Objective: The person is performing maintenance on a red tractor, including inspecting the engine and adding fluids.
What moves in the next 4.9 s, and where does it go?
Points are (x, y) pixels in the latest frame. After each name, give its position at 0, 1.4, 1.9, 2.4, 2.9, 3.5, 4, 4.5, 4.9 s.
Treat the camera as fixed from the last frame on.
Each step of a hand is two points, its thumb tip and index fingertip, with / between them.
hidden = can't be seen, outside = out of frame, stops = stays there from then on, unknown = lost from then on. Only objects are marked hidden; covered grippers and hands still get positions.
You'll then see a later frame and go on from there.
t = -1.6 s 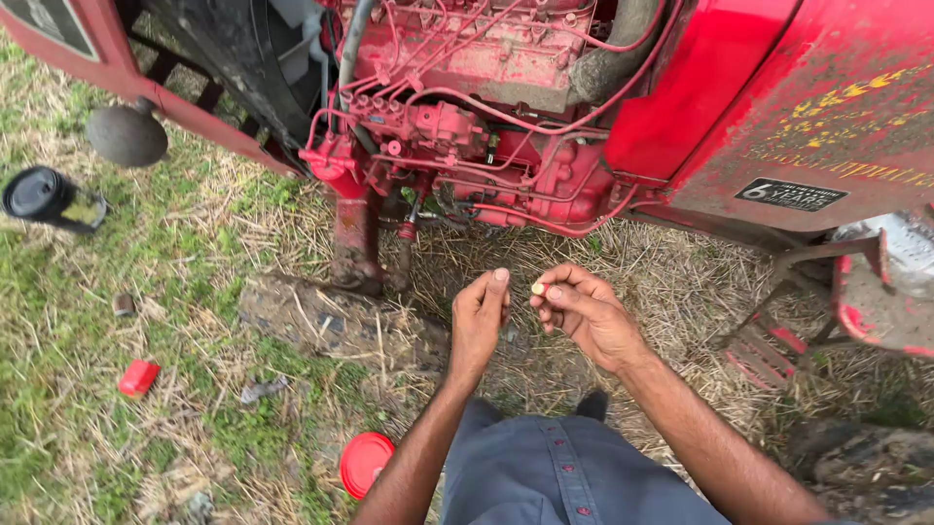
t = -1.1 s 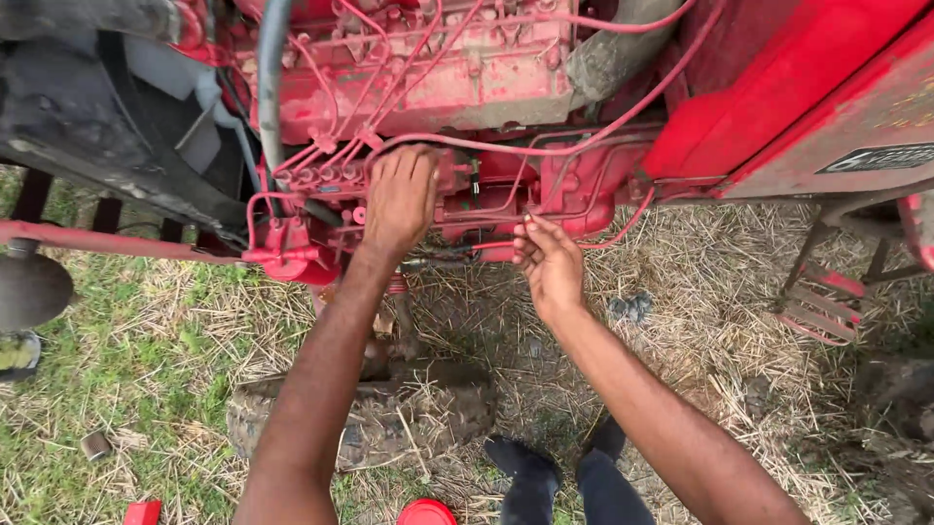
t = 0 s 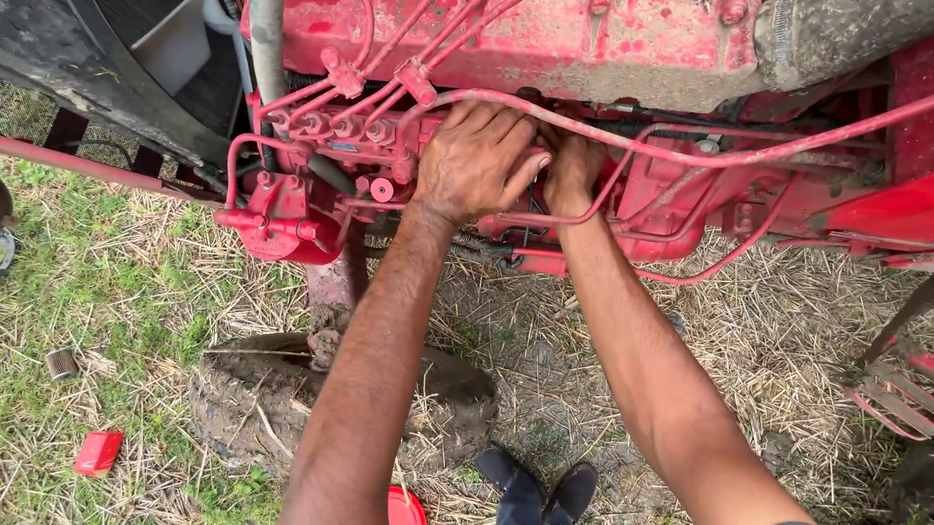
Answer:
right hand: (566, 119)/(562, 115) (571, 122)/(563, 126) (560, 121)/(555, 119) (550, 117)/(553, 122) (551, 114)/(554, 119) (551, 112)/(556, 119) (557, 114)/(558, 118) (548, 111)/(553, 115) (550, 110)/(556, 125)

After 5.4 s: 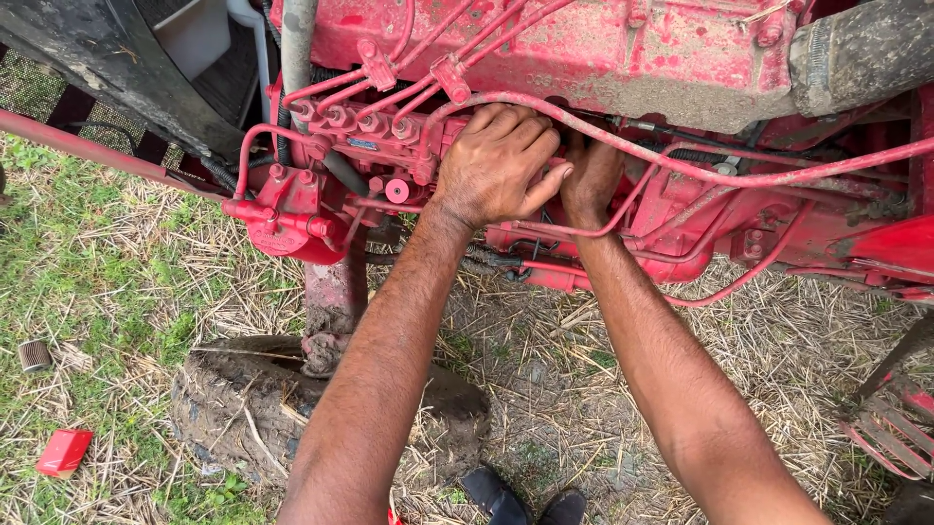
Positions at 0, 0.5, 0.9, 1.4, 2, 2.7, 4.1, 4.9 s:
right hand: (572, 122)/(576, 132) (572, 121)/(572, 120) (570, 121)/(571, 118) (570, 121)/(569, 120) (570, 120)/(573, 131) (567, 125)/(571, 147) (556, 133)/(571, 144) (564, 136)/(571, 154)

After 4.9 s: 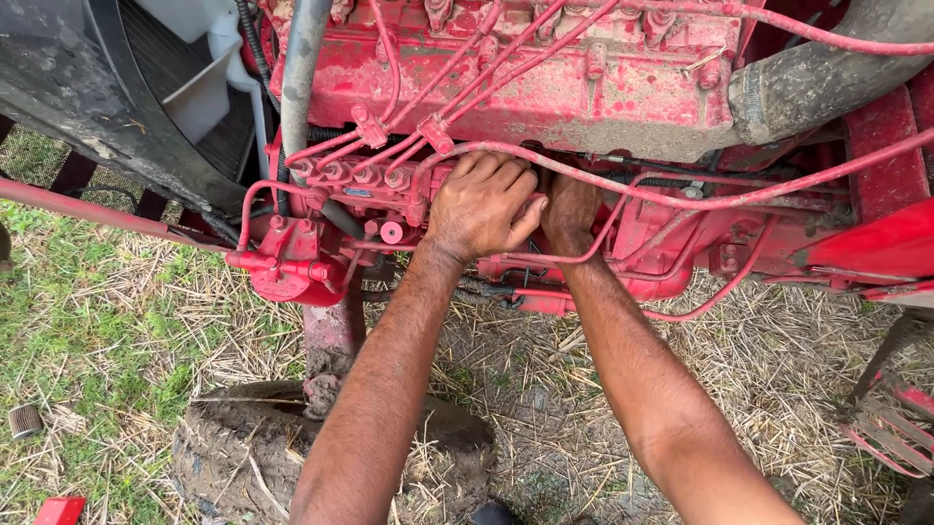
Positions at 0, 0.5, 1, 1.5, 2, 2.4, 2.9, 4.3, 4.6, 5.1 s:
T-handle socket wrench: hidden hidden outside outside outside outside hidden (573, 363) (579, 340) (603, 298)
left hand: (539, 202)/(524, 180) (547, 211)/(526, 177) (574, 237)/(567, 200) unknown
right hand: (544, 168)/(552, 184) (536, 227)/(554, 191) outside unknown

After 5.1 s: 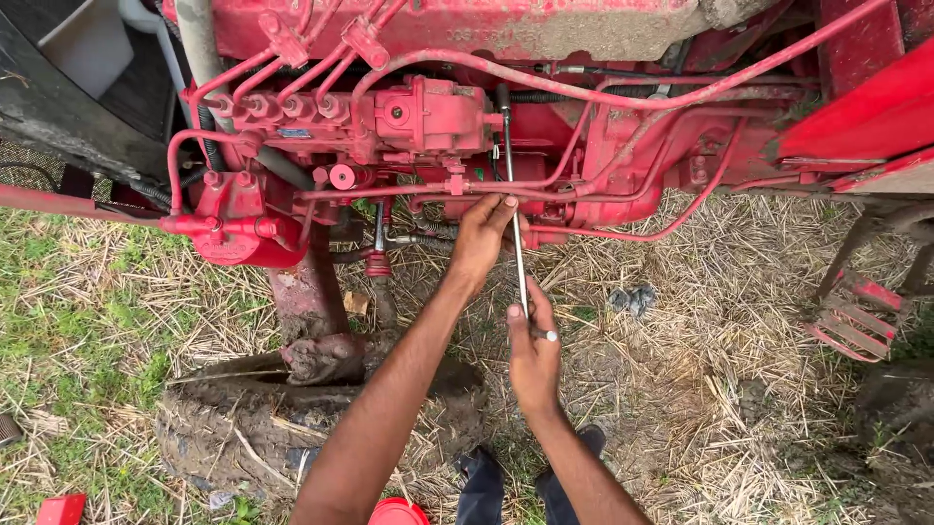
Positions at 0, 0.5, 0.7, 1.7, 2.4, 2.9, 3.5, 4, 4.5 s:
T-handle socket wrench: (515, 219) (517, 212) (518, 213) (520, 206) (519, 219) (516, 227) (517, 230) (531, 236) (522, 217)
left hand: (512, 199)/(524, 206) (510, 198)/(525, 214) (510, 206)/(525, 208) (548, 333)/(577, 293) (473, 308)/(489, 305) (475, 316)/(493, 297) (494, 319)/(492, 278) (590, 367)/(600, 317) (463, 294)/(479, 286)
right hand: (510, 312)/(525, 279) (512, 298)/(531, 265) (517, 291)/(522, 268) (507, 326)/(511, 308) (645, 318)/(603, 293) (591, 325)/(579, 315) (536, 308)/(535, 296) (559, 291)/(529, 286) (520, 360)/(519, 319)

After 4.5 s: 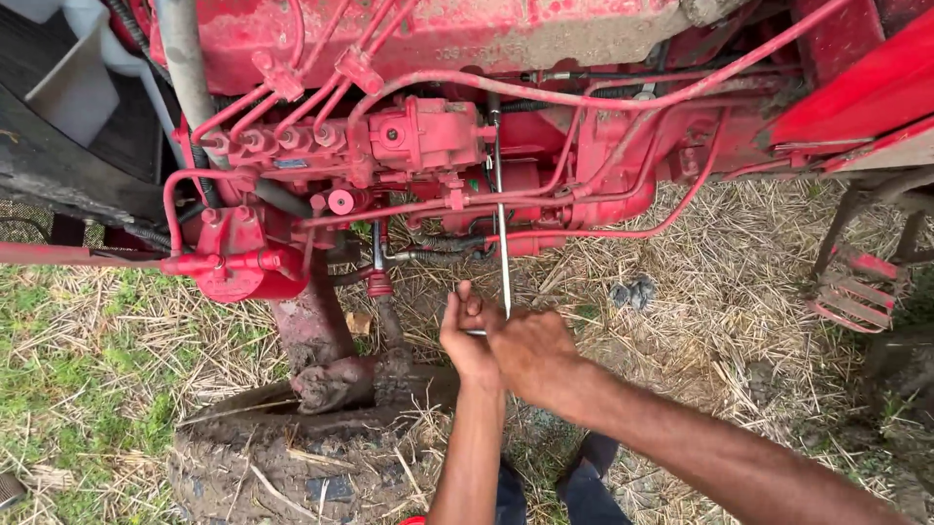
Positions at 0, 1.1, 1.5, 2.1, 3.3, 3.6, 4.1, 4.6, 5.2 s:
T-handle socket wrench: (501, 216) (500, 206) (494, 203) (496, 198) (490, 194) (492, 192) (499, 190) (506, 188) (557, 383)
left hand: (449, 298)/(464, 289) (451, 285)/(478, 324) (457, 281)/(481, 319) (464, 275)/(488, 316) (475, 270)/(501, 310) (478, 272)/(502, 312) (479, 272)/(505, 307) (458, 306)/(478, 283) (546, 381)/(561, 369)
right hand: (510, 359)/(507, 317) (495, 299)/(506, 283) (490, 306)/(499, 281) (484, 300)/(499, 276) (486, 295)/(496, 275) (488, 295)/(497, 274) (490, 297)/(501, 270) (519, 298)/(499, 254) (586, 487)/(582, 466)

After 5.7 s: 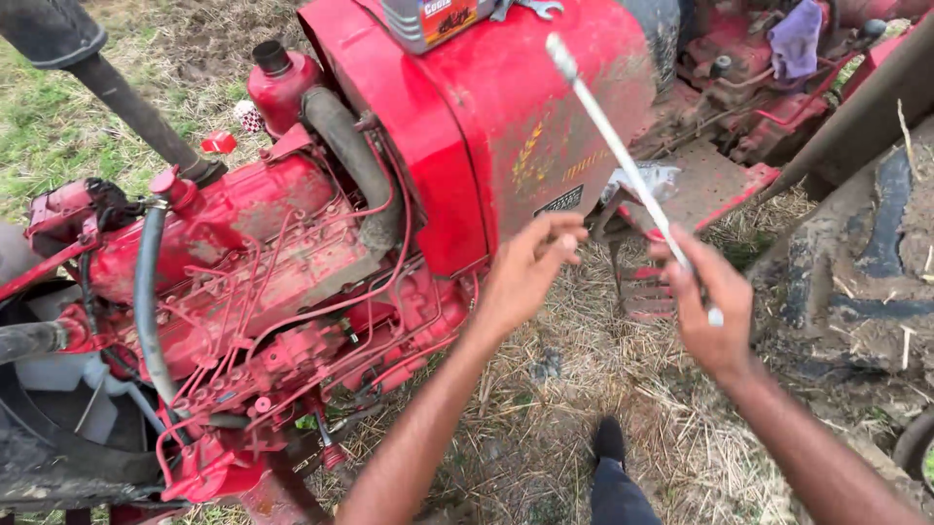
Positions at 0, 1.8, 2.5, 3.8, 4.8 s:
grey coolant bottle with red cap: (433, 15) hidden (447, 357) (379, 370) (329, 390)
left hand: (569, 237)/(577, 220) (406, 306)/(397, 284) (363, 377)/(363, 367) (312, 414)/(323, 377) (301, 449)/(305, 400)

